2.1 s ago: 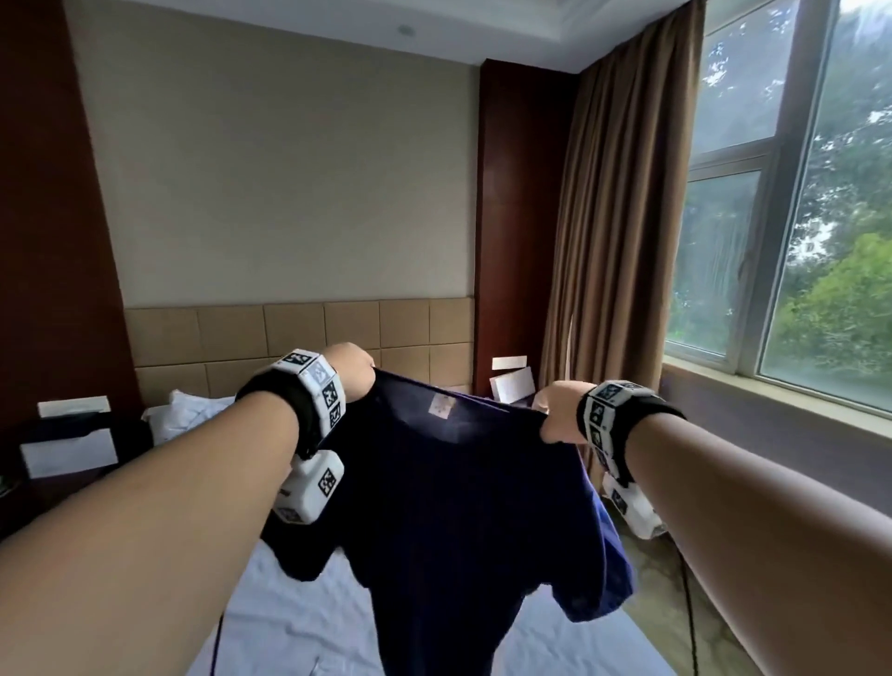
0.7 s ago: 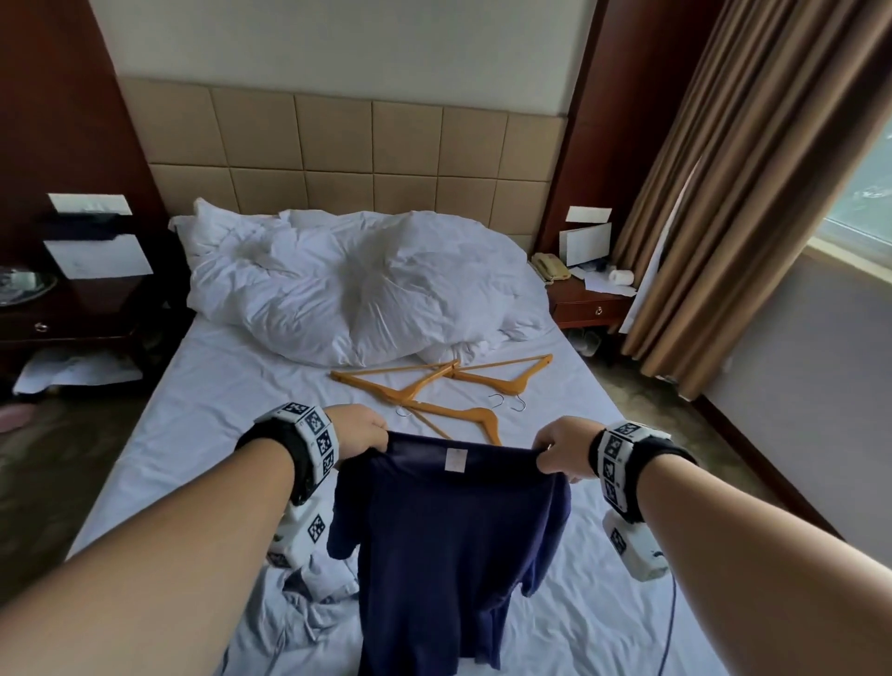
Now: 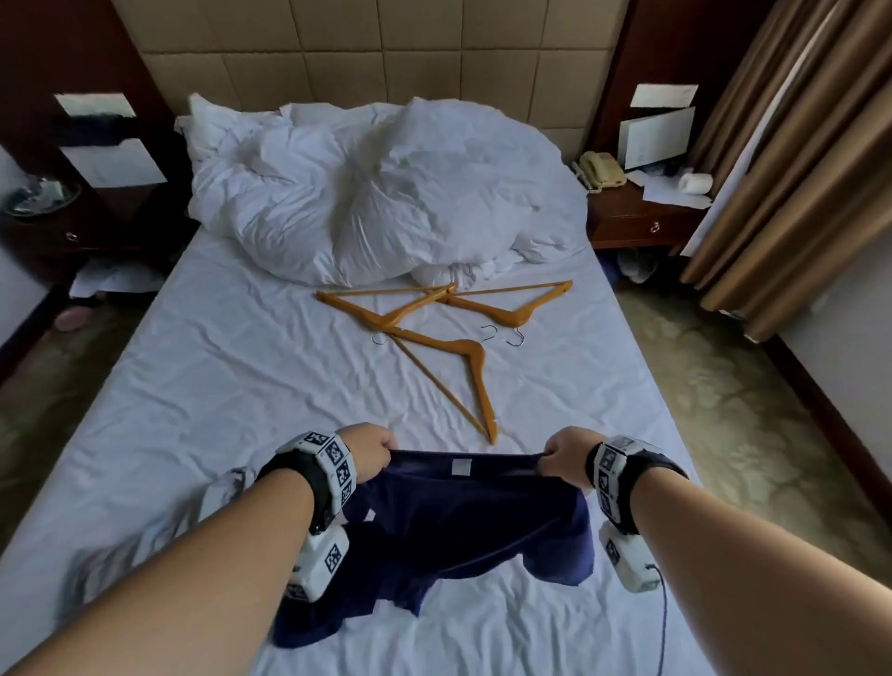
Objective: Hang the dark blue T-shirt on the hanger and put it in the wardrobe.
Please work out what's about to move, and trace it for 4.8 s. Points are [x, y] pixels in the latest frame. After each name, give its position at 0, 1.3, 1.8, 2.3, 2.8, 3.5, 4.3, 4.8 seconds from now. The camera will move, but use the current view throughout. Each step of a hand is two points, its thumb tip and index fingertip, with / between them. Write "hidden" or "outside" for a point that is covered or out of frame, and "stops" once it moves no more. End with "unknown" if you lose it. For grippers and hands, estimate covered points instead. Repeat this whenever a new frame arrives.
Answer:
dark blue T-shirt: [446, 523] [447, 519] [449, 523] [451, 535] [450, 533] [448, 533] [435, 481] [437, 397]
wooden hanger with metal hook: [460, 355] [460, 355] [460, 355] [469, 355] [470, 356] [475, 358] [511, 328] [573, 169]
left hand: [380, 456]/[393, 463] [426, 443]/[416, 451] [425, 445]/[417, 455] [432, 460]/[410, 454] [435, 461]/[412, 453] [424, 466]/[415, 453] [448, 381]/[448, 384] [470, 188]/[455, 205]
right hand: [540, 466]/[555, 477] [510, 463]/[510, 461] [491, 420]/[495, 429] [484, 436]/[489, 444] [476, 421]/[488, 441] [480, 429]/[492, 423] [509, 376]/[509, 395] [492, 229]/[489, 235]

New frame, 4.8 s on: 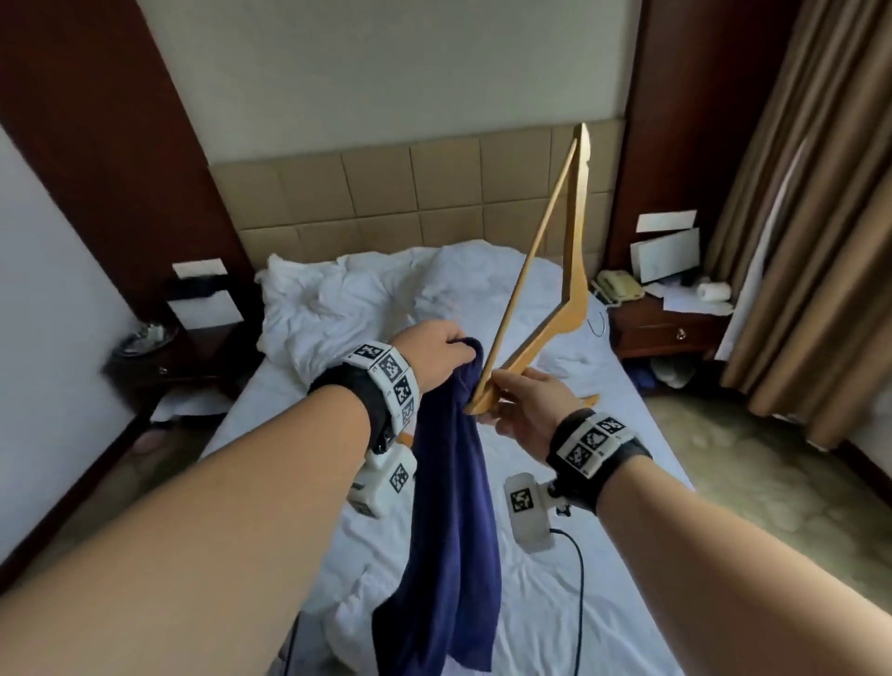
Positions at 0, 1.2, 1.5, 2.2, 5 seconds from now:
dark blue T-shirt: [450, 530] [362, 469] [356, 460] [356, 501] [415, 484]
wooden hanger with metal hook: [570, 309] outside outside [554, 116] [544, 291]
left hand: [471, 348]/[460, 360] [347, 242]/[372, 228] [336, 232]/[363, 206] [308, 195]/[343, 179] [260, 293]/[280, 294]
right hand: [492, 377]/[491, 381] [444, 211]/[474, 213] [400, 228]/[433, 218] [408, 319]/[434, 313] [480, 260]/[501, 290]

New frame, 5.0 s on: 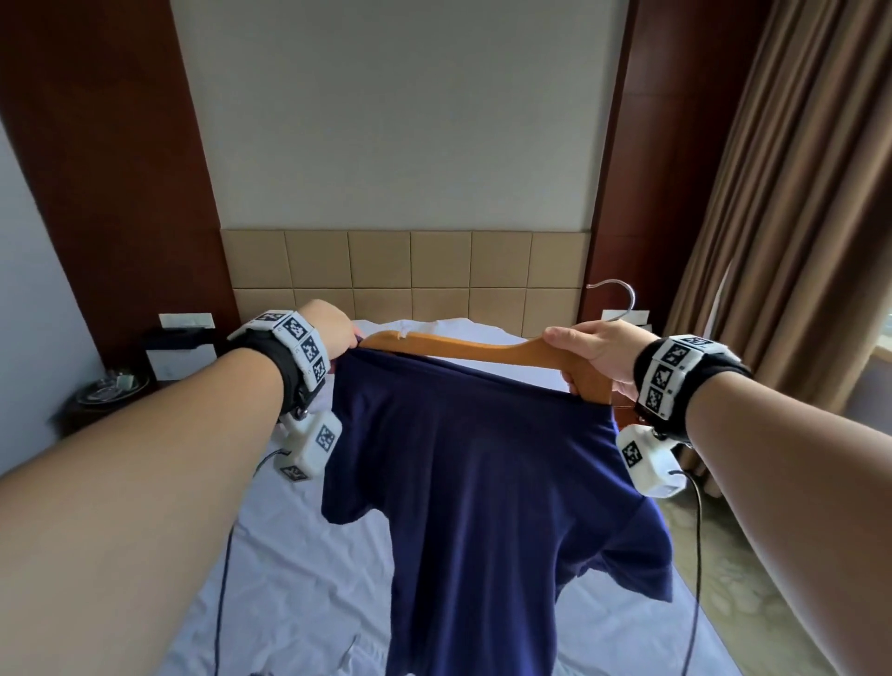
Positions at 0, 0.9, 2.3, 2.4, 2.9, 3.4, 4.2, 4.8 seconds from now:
dark blue T-shirt: [474, 509] [440, 539] outside outside hidden hidden hidden hidden
wooden hanger with metal hook: [564, 360] [485, 362] outside outside hidden hidden hidden hidden
left hand: [348, 342]/[359, 344] [457, 375]/[441, 385] outside outside unknown
right hand: [541, 330]/[546, 354] [456, 340]/[489, 363] [339, 554]/[339, 474] [307, 603]/[301, 510] outside unknown

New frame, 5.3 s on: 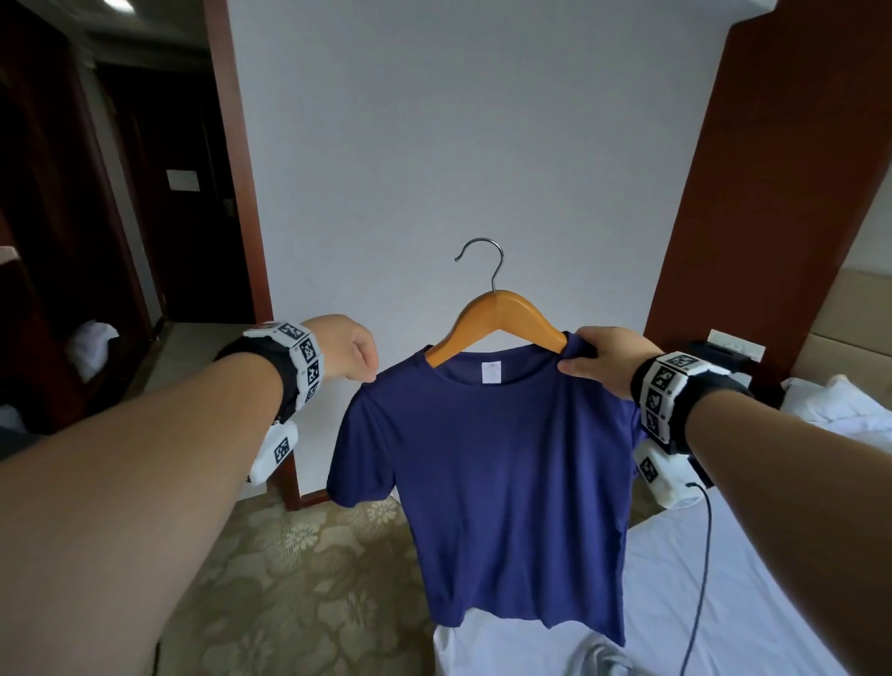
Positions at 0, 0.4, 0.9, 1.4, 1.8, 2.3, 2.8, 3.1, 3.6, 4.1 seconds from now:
dark blue T-shirt: [502, 488] [490, 497] [466, 490] [428, 484] [426, 486] [411, 499] [414, 511] [391, 523] [297, 515] [95, 437]
wooden hanger with metal hook: [498, 311] [493, 315] [468, 290] [422, 280] [392, 275] [401, 294] [389, 312] [357, 321] [239, 295] [60, 202]
left hand: [368, 375]/[374, 369] [383, 371]/[382, 366] [418, 369]/[391, 350] [385, 327]/[367, 334] [362, 321]/[335, 340] [365, 337]/[342, 352] [353, 360]/[331, 375] [326, 371]/[307, 385] [208, 359]/[200, 364] outside
right hand: [561, 364]/[574, 363] [554, 368]/[567, 368] [523, 349]/[538, 349] [576, 395]/[576, 374] [619, 382]/[612, 377] [599, 377]/[589, 381] [554, 401]/[550, 400] [530, 385]/[512, 376] [331, 340]/[355, 345] [165, 272]/[200, 281]

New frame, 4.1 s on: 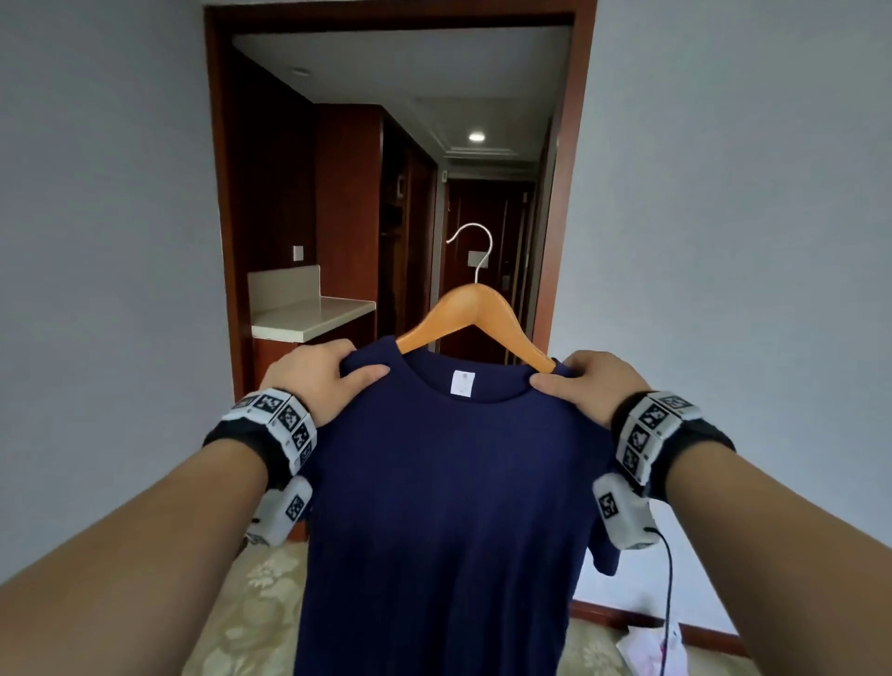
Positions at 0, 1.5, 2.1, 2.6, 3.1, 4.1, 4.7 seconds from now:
dark blue T-shirt: [446, 523] [415, 413] [403, 361] [420, 347] [416, 331] [421, 305] [415, 292]
wooden hanger with metal hook: [475, 305] [420, 341] [411, 309] [424, 305] [418, 300] [422, 274] [409, 263]
left hand: [384, 362]/[352, 376] [385, 365]/[367, 377] [383, 328]/[370, 335] [402, 320]/[392, 326] [400, 312]/[390, 319] [408, 285]/[402, 290] [399, 273]/[391, 278]
right hand: [532, 375]/[554, 386] [451, 368]/[466, 378] [434, 326]/[447, 337] [443, 318]/[454, 328] [436, 311]/[444, 320] [436, 284]/[443, 290] [422, 272]/[428, 277]

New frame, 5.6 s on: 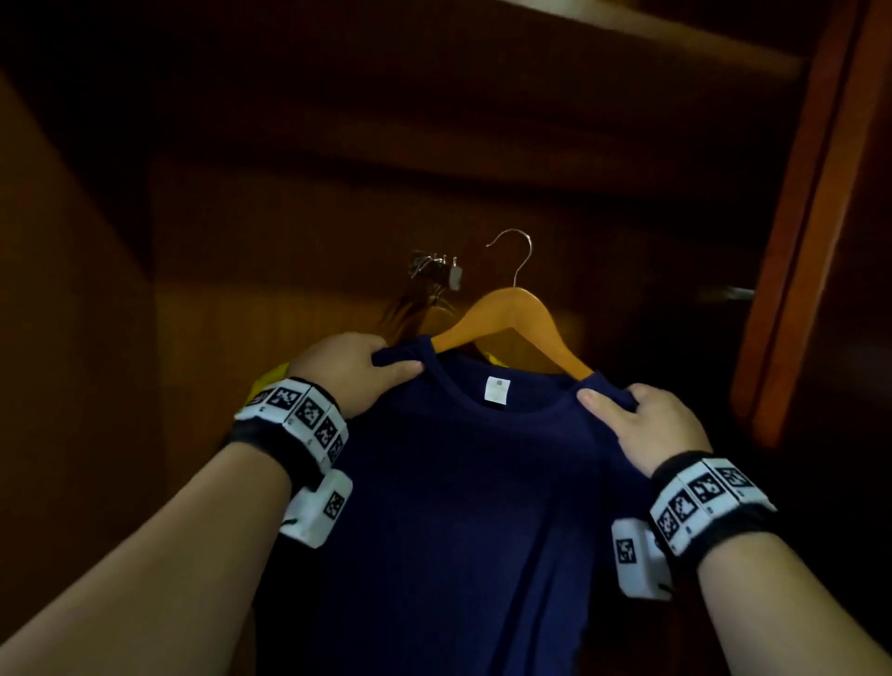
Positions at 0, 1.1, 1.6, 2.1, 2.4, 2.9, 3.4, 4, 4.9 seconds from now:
dark blue T-shirt: [460, 523] [419, 523] [418, 534] [410, 542] [418, 545] [407, 559] [410, 553] stops
wooden hanger with metal hook: [511, 308] [445, 328] [442, 332] stops
left hand: [421, 359]/[388, 381] [365, 389]/[338, 400] [368, 393]/[338, 402] [361, 379]/[340, 378] [365, 384]/[343, 404] [326, 384]/[316, 399] [364, 398]/[333, 374] [372, 405]/[335, 365] [372, 492]/[323, 423]
right hand: [582, 386]/[609, 418] [510, 387]/[524, 403] [507, 399]/[532, 392] [507, 379]/[504, 369] [508, 376]/[507, 367] [492, 383]/[496, 374] [477, 400]/[496, 373] [480, 399]/[501, 370] [478, 456]/[494, 389]

